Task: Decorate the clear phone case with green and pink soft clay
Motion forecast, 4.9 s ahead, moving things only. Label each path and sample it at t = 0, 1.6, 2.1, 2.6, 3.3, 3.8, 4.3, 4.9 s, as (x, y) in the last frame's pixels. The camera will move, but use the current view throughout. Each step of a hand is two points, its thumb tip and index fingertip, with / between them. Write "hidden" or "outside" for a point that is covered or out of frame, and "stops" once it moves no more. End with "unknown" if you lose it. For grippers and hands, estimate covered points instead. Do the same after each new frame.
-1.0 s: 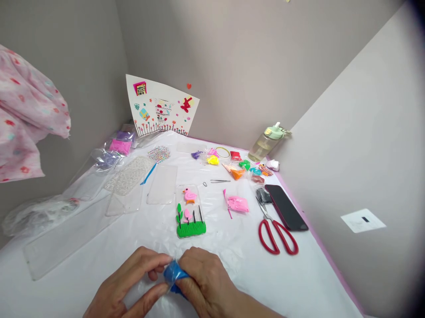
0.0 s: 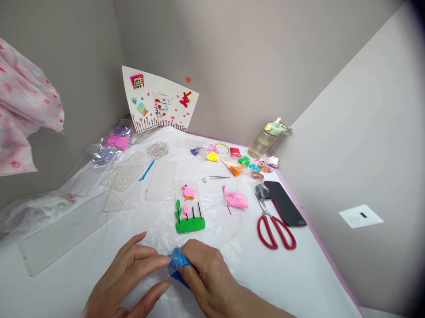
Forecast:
clear bag of blue clay: (177, 263) (169, 274) (171, 277) (178, 268) (187, 273) (192, 267) (189, 280) (185, 272)
small blue clay lump: hidden hidden hidden (144, 264) (160, 265) (168, 268) (134, 261) (152, 273)
left hand: (162, 280)/(166, 261) (164, 282)/(164, 263) (156, 275)/(157, 284) (144, 252)/(137, 266) (156, 257)/(158, 267) (166, 273)/(176, 269) (138, 247)/(144, 265) (174, 261)/(173, 271)
right hand: (178, 260)/(181, 280) (179, 276)/(170, 269) (181, 267)/(176, 276) (170, 277)/(175, 266) (169, 300)/(166, 267) (173, 273)/(172, 276) outside/(162, 274) outside/(171, 234)

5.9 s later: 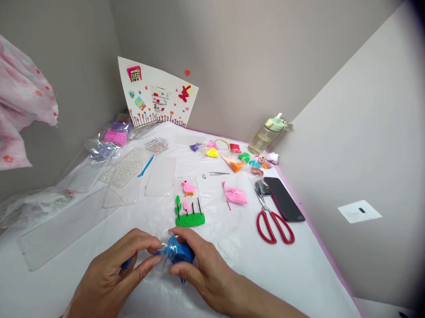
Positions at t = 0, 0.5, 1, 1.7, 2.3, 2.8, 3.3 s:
clear bag of blue clay: (178, 254) (175, 258) (173, 260) (174, 257) (177, 274) (180, 280) (132, 270)
small blue clay lump: (126, 263) (129, 267) (126, 267) (125, 267) hidden hidden (129, 244)
left hand: (159, 256)/(160, 251) (160, 257)/(155, 246) (155, 256)/(150, 241) (153, 258)/(162, 254) (170, 274)/(175, 281) unknown
right hand: (167, 269)/(168, 233) (162, 280)/(164, 236) (163, 279)/(163, 246) (163, 285)/(167, 252) (177, 263)/(177, 271) (176, 259)/(178, 261) (187, 247)/(175, 241)

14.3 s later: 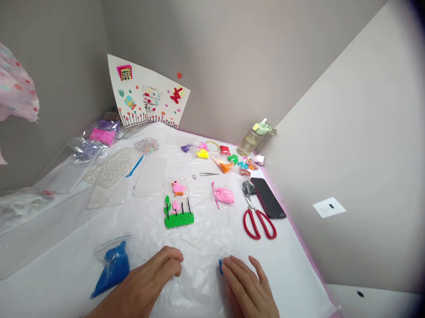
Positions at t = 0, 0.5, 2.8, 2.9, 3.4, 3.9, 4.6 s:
small blue clay roll: (220, 266) (222, 269) hidden (228, 257) (233, 251) (226, 248) (185, 192)
left hand: (157, 281)/(184, 276) (174, 270)/(182, 283) unknown
right hand: (236, 283)/(222, 268) (226, 273)/(221, 267) (225, 307)/(225, 266) (223, 309)/(224, 266) (240, 263)/(240, 245) (227, 249)/(221, 246) (184, 195)/(181, 193)

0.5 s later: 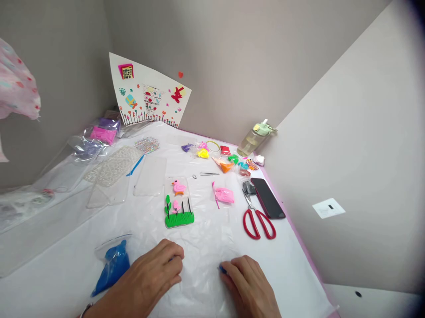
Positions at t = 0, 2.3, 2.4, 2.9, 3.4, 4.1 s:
small blue clay roll: (222, 269) hidden (228, 257) (233, 250) (226, 248) (186, 191)
right hand: (226, 272)/(221, 267) (224, 307)/(225, 265) (223, 308)/(224, 266) (240, 263)/(240, 245) (228, 249)/(221, 245) (185, 195)/(182, 192)

